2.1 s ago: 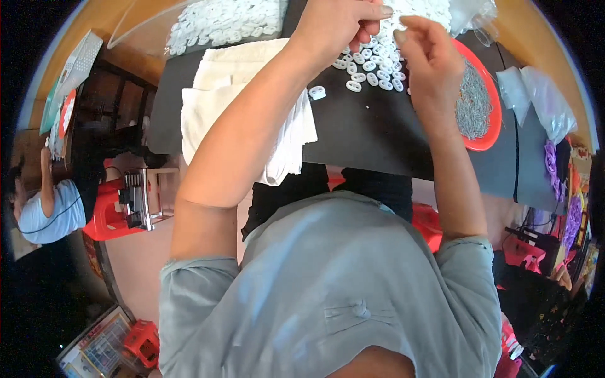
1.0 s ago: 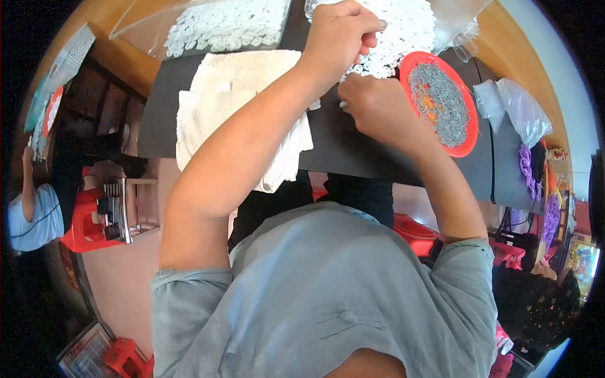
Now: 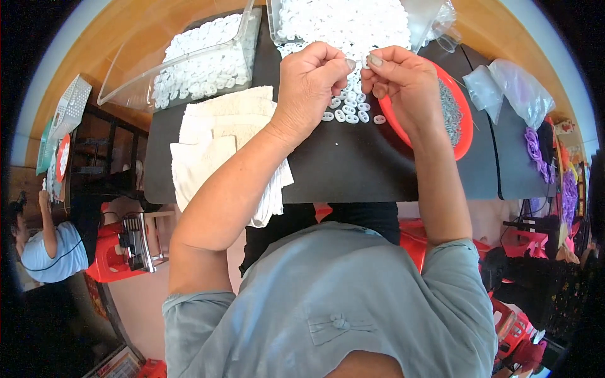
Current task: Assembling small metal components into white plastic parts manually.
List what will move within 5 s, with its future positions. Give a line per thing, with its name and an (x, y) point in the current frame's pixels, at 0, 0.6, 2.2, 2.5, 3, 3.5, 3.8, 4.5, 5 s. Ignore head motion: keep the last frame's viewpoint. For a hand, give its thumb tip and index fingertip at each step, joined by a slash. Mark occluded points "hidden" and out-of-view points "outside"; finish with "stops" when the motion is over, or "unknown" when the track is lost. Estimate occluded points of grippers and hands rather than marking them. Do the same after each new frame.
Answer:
white oval plastic part: (365, 61) (362, 67) (362, 80) (359, 85) (355, 87) (364, 73) hidden hidden hidden
left hand: (350, 63)/(348, 71) (367, 75)/(364, 62) (374, 95)/(364, 77) (377, 104)/(364, 86) (369, 101)/(359, 84) (359, 69)/(356, 72) (350, 65)/(352, 71) (342, 61)/(343, 70) (348, 67)/(348, 76)
right hand: (373, 57)/(366, 60) (373, 65)/(369, 71) (375, 68)/(365, 80) (371, 74)/(367, 85) (368, 77)/(360, 87) (376, 64)/(370, 69) (368, 64)/(362, 68) (381, 63)/(374, 69) (372, 66)/(366, 73)

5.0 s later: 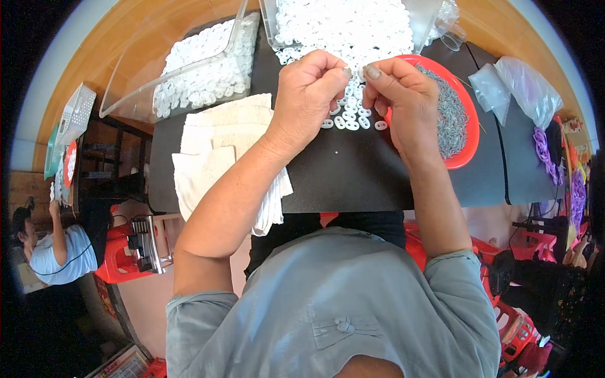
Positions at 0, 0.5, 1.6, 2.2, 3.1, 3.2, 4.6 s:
white oval plastic part: hidden (354, 74) (361, 84) (363, 83) (355, 89) (353, 89) (309, 94)
left hand: (345, 72)/(345, 82) (348, 74)/(349, 82) (362, 88)/(359, 76) (368, 96)/(365, 75) (368, 99)/(359, 85) (365, 98)/(357, 85) (304, 86)/(303, 86)
right hand: (370, 70)/(364, 78) (363, 70)/(360, 80) (373, 72)/(369, 88) (374, 74)/(366, 85) (368, 86)/(361, 96) (367, 86)/(360, 98) (324, 97)/(316, 84)

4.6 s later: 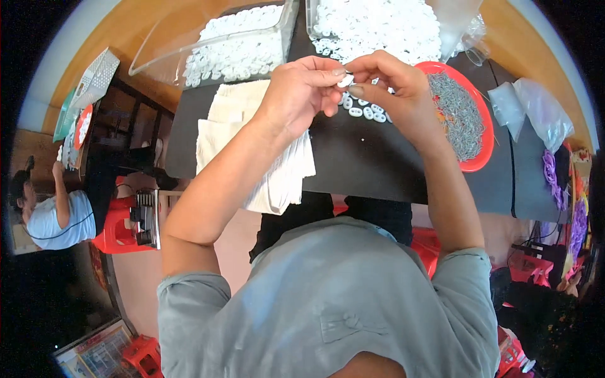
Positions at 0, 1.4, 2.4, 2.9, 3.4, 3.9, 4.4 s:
white oval plastic part: (345, 80) (378, 74) hidden hidden hidden hidden hidden
small white slotted plastic piece: (325, 127) (325, 127) (325, 127) (320, 102) (342, 88) (368, 73) (391, 69)
left hand: (342, 72)/(340, 73) (383, 83)/(378, 65) outside (321, 102)/(318, 92) (317, 100)/(312, 95) (362, 72)/(360, 68) (383, 68)/(385, 73)
right hand: (359, 85)/(354, 72) (389, 70)/(386, 58) (416, 77)/(416, 73) (445, 126)/(444, 116) (449, 114)/(450, 111) (425, 84)/(418, 76) (396, 71)/(392, 55)

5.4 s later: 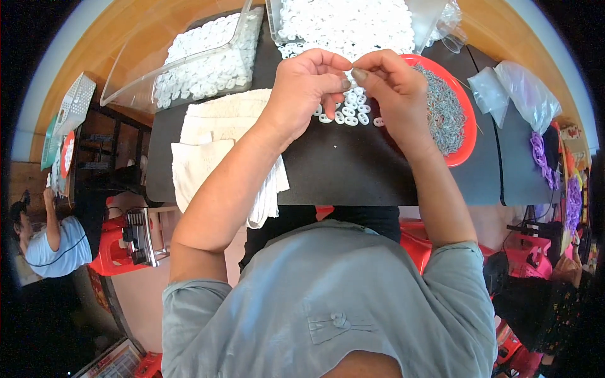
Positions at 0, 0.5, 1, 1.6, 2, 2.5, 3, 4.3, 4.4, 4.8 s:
white oval plastic part: (325, 118) (325, 118) (325, 118) (325, 118) (325, 118) (325, 118) (325, 118) (307, 97) (306, 96) (328, 80)
left hand: (345, 81)/(348, 70) (348, 72)/(349, 77) (344, 70)/(346, 75) (348, 75)/(348, 81) (343, 76)/(341, 82) (342, 73)/(342, 79) (345, 78)/(340, 84) (320, 53)/(324, 57) (315, 51)/(321, 53) (309, 52)/(316, 56)
right hand: (359, 73)/(358, 68) (358, 71)/(358, 66) (366, 68)/(361, 67) (362, 73)/(361, 75) (352, 77)/(353, 77) (356, 76)/(356, 71) (350, 79)/(353, 75) (324, 97)/(318, 91) (312, 94)/(308, 86) (308, 87)/(307, 83)

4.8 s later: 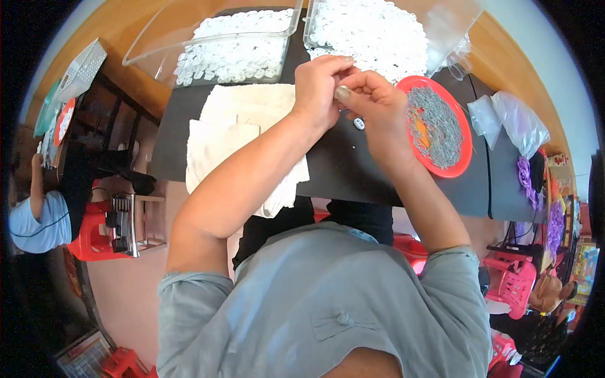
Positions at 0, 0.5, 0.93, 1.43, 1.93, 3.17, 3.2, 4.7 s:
white oval plastic part: (359, 86) (381, 75) (374, 76) (380, 77) (383, 87) (384, 92) (383, 92) hidden
left hand: (344, 59)/(349, 63) (363, 73)/(364, 81) (365, 77)/(365, 85) (377, 79)/(376, 74) (382, 96)/(385, 78) (387, 102)/(383, 82) (387, 103)/(383, 83) (327, 91)/(323, 87)
right hand: (342, 89)/(340, 86) (386, 72)/(377, 68) (381, 76)/(373, 70) (390, 75)/(383, 80) (389, 81)/(386, 94) (392, 86)/(386, 97) (392, 87)/(386, 97) (329, 14)/(332, 8)

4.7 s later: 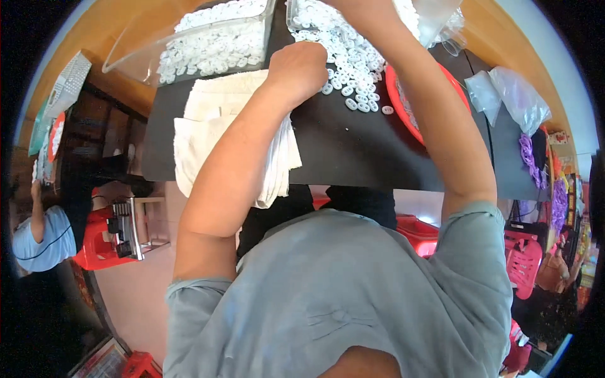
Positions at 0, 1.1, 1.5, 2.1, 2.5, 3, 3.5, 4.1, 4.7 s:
small white slotted plastic piece: hidden hidden hidden (362, 119) (362, 119) hidden hidden (374, 86) (372, 85)
left hand: (316, 72)/(311, 69) (351, 90)/(351, 87) (354, 94)/(355, 92) (348, 114)/(347, 109) (355, 113)/(356, 108) (362, 121)/(360, 115) (371, 97)/(370, 95) (365, 81)/(368, 82) (364, 80)/(367, 81)
right hand: outside (419, 94)/(418, 90) (414, 94)/(415, 89) (418, 96)/(417, 93) (415, 97)/(413, 93) (409, 96)/(411, 93) (414, 100)/(412, 92) stops

